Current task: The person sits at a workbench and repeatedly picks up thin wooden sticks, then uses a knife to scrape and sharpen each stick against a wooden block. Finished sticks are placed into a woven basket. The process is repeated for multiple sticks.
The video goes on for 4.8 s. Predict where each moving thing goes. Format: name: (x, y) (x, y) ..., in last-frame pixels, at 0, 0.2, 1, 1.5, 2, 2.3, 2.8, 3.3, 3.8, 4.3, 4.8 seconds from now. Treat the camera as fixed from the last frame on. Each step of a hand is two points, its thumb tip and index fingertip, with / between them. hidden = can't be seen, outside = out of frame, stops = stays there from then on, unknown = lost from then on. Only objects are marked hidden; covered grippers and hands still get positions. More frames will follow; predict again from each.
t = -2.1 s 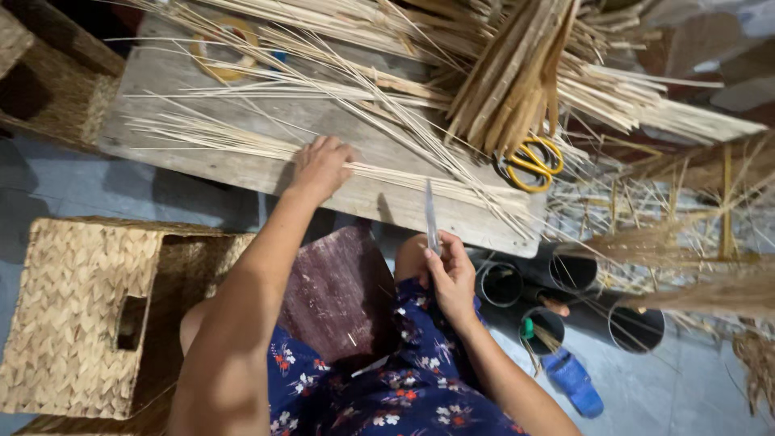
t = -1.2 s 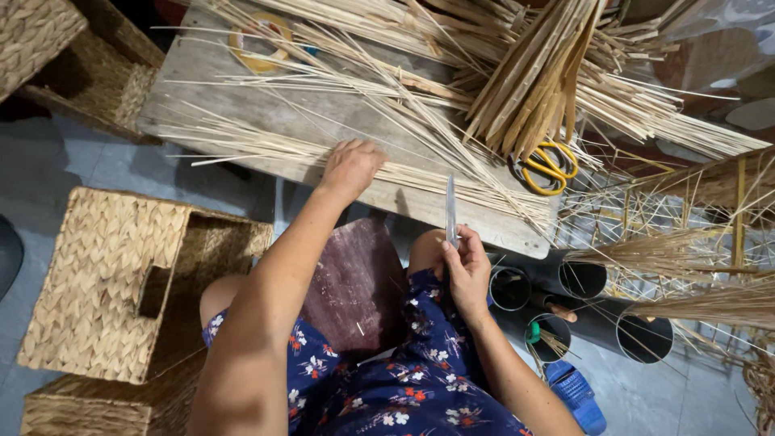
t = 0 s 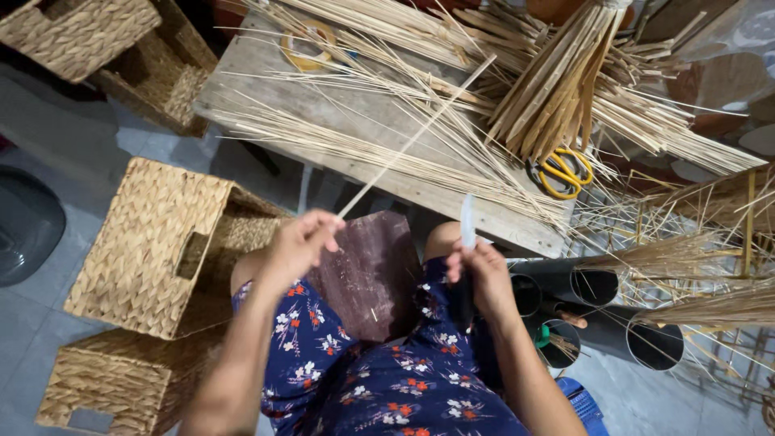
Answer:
black-handled knife: (467, 252) (432, 273) (438, 278) (537, 255) (410, 314) (437, 287) (554, 267) (418, 328) (450, 306) (532, 285) (505, 308)
thin wooden stick: (400, 154) (392, 188) (390, 284) (365, 308) (401, 285) (387, 292) (375, 300) (418, 281) (424, 285) (394, 303) (399, 279)
left hand: (333, 227)/(343, 225) (342, 256)/(352, 252) (343, 324)/(348, 316) (317, 339)/(321, 329) (358, 319)/(361, 308) (344, 321)/(346, 309) (320, 332)/(324, 315) (379, 316)/(388, 309) (368, 327)/(380, 321) (327, 343)/(342, 339) (343, 328)/(356, 319)
right hand: (464, 248)/(454, 244) (430, 279)/(418, 260) (434, 282)/(431, 250) (538, 247)/(544, 218) (409, 318)/(399, 274) (437, 291)/(427, 259) (559, 247)/(556, 222) (417, 330)/(403, 286) (451, 305)/(437, 273) (537, 272)/(533, 244) (499, 291)/(496, 255)

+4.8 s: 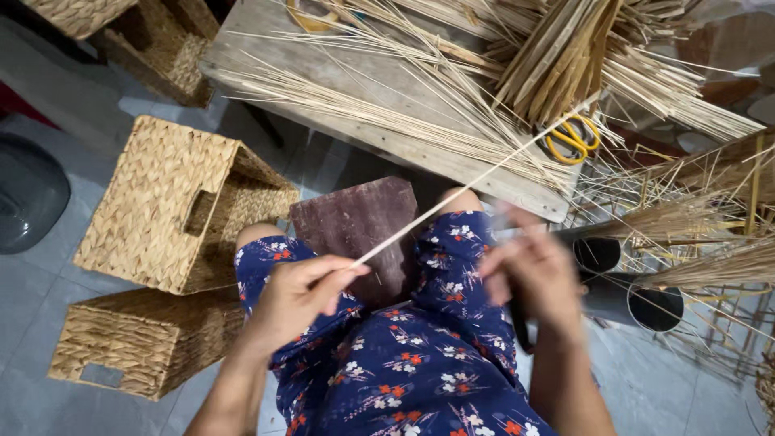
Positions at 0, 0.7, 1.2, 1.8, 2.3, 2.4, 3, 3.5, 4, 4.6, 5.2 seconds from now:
black-handled knife: (511, 260) (495, 245) (574, 231) (421, 277) (460, 255) (475, 247) (556, 232) (442, 263) (495, 239) (482, 252) (487, 244)
thin wooden stick: (406, 230) (418, 246) (384, 259) (432, 239) (427, 239) (421, 242) (388, 257) (416, 232) (402, 248) (385, 241) (407, 250)
left hand: (349, 276)/(362, 270) (357, 282)/(370, 278) (323, 289)/(336, 284) (383, 270)/(392, 264) (371, 275)/(382, 271) (366, 277)/(376, 270) (323, 292)/(337, 285) (362, 272)/(374, 265) (343, 284)/(355, 276) (333, 282)/(346, 271) (349, 284)/(362, 277)
right hand: (506, 243)/(502, 209) (493, 235)/(486, 210) (580, 211)/(576, 185) (416, 277)/(401, 244) (463, 249)/(452, 224) (474, 240)/(463, 220) (563, 215)/(558, 188) (445, 268)/(436, 224) (496, 227)/(488, 208) (479, 254)/(479, 210) (488, 235)/(480, 215)

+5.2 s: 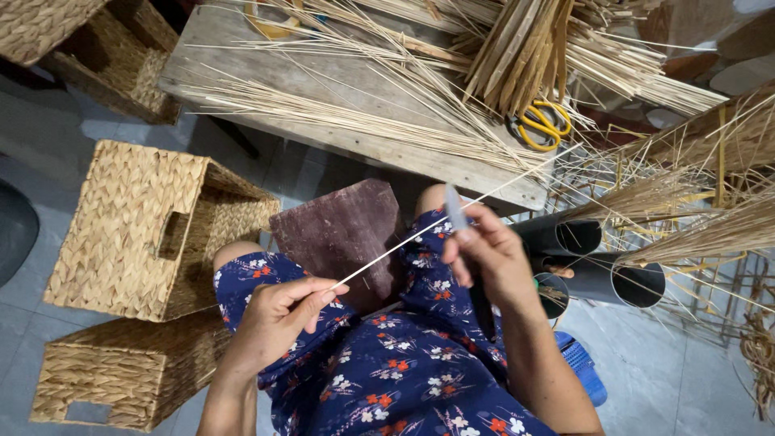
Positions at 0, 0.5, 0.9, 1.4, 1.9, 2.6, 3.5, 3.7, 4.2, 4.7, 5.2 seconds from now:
black-handled knife: (464, 241) (556, 215) (441, 269) (416, 261) (436, 251) (440, 244) (403, 277) (425, 256) (526, 220) (401, 273) (469, 239)
thin wooden stick: (385, 254) (353, 230) (274, 176) (336, 232) (324, 255) (380, 251) (378, 259) (383, 253) (350, 274) (379, 262) (366, 268)
left hand: (329, 295)/(342, 287) (305, 282)/(318, 273) (307, 220)/(307, 202) (349, 234)/(354, 222) (339, 252)/(340, 235) (346, 271)/(353, 265) (361, 273)/(365, 266) (355, 276)/(361, 270) (324, 290)/(333, 288) (364, 275)/(367, 269) (339, 285)/(347, 282)
right hand: (464, 232)/(454, 212) (560, 193)/(561, 163) (440, 264)/(418, 251) (409, 252)/(397, 218) (432, 241)/(419, 212) (438, 235)/(428, 216) (396, 277)/(380, 247) (422, 251)/(409, 229) (526, 197)/(521, 169) (398, 271)/(382, 248) (465, 223)/(455, 206)

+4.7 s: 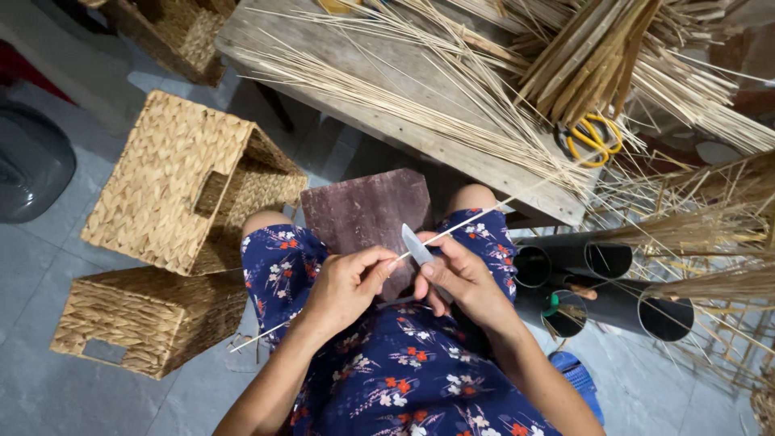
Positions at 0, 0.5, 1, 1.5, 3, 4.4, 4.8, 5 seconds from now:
black-handled knife: (430, 268) (503, 244) (518, 250) (435, 268) (435, 265) (473, 243) (470, 239) (467, 238)
thin wooden stick: (409, 253) (397, 257) (394, 245) (415, 249) (408, 252) (171, 191) (177, 206) (178, 207)
left hand: (393, 263)/(397, 258) (368, 270)/(375, 268) (369, 262)/(376, 259) (392, 262)/(394, 256) (394, 264)/(399, 257) (176, 186)/(167, 180) (178, 189)/(159, 181) (183, 191)/(161, 182)
right hand: (428, 265)/(414, 240) (502, 227)/(493, 209) (516, 230)/(509, 200) (432, 264)/(416, 242) (432, 258)/(419, 240) (467, 216)/(456, 212) (462, 216)/(452, 210) (458, 216)/(447, 208)

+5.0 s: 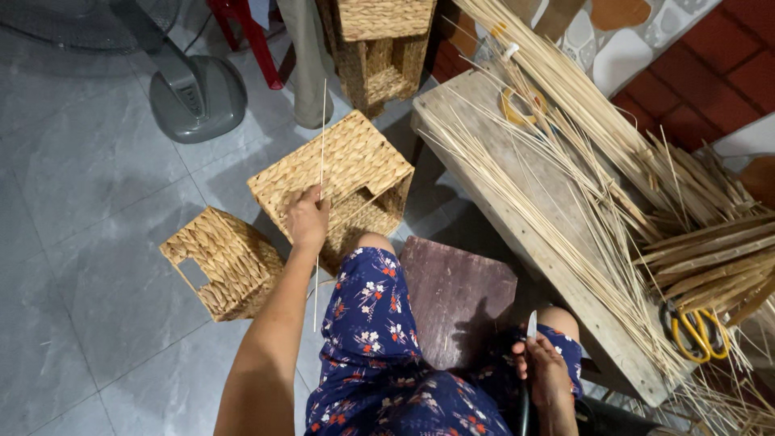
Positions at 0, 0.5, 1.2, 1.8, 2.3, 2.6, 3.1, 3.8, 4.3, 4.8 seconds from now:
black-handled knife: (529, 360) (528, 355) (562, 321) (568, 256) (569, 247) (579, 242) (592, 249) (599, 256) (593, 266) (572, 292)
left hand: (330, 194)/(320, 180) (333, 214)/(321, 196) (401, 268)/(410, 260) (410, 268)/(417, 263) (419, 263)/(426, 260) (419, 263)/(426, 259) (419, 264)/(426, 261) (421, 265)/(428, 264) (419, 268)/(426, 264) (488, 299)/(500, 287)
right hand: (530, 334)/(521, 322) (525, 329)/(518, 322) (561, 299)/(552, 290) (560, 239)/(565, 240) (556, 234)/(562, 233) (567, 228)/(575, 228) (571, 237)/(573, 235) (581, 242)/(585, 240) (571, 253)/(573, 248) (536, 311)/(536, 304)

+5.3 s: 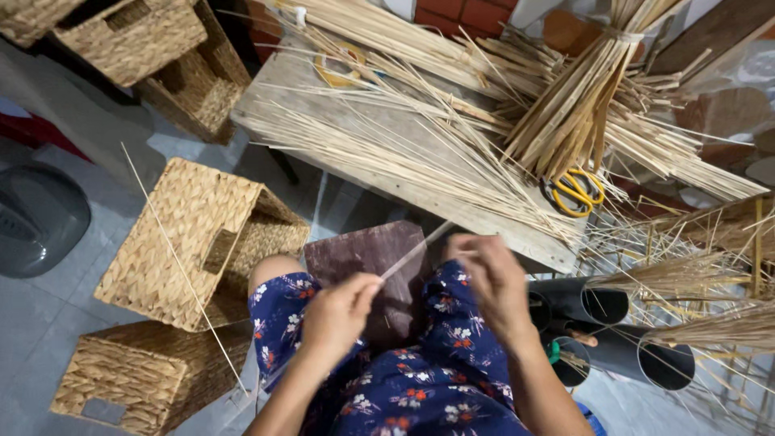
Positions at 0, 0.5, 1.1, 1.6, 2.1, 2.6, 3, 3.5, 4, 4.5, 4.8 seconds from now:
black-handled knife: (449, 261) (433, 319) (427, 309) (517, 285) (469, 305) (467, 297) (540, 279) (433, 320) (498, 295) (533, 293) (445, 309)
thin wooden stick: (403, 260) (413, 263) (420, 273) (400, 308) (403, 272) (408, 293) (387, 307) (414, 291) (401, 303) (386, 280) (409, 301)
left hand: (376, 286)/(379, 279) (373, 306)/(380, 304) (381, 315)/(388, 312) (346, 340)/(356, 336) (357, 320)/(367, 307) (354, 327)/(362, 320) (331, 334)/(341, 327) (372, 323)/(380, 315) (349, 330)/(356, 324) (346, 320)/(351, 314) (385, 321)/(387, 319)
right hand: (463, 258)/(459, 247) (425, 314)/(405, 278) (420, 304)/(404, 278) (515, 261)/(505, 235) (472, 288)/(459, 255) (468, 277)/(453, 258) (544, 248)/(533, 230) (428, 312)/(415, 282) (501, 275)/(489, 262) (531, 265)/(521, 236) (443, 299)/(431, 276)

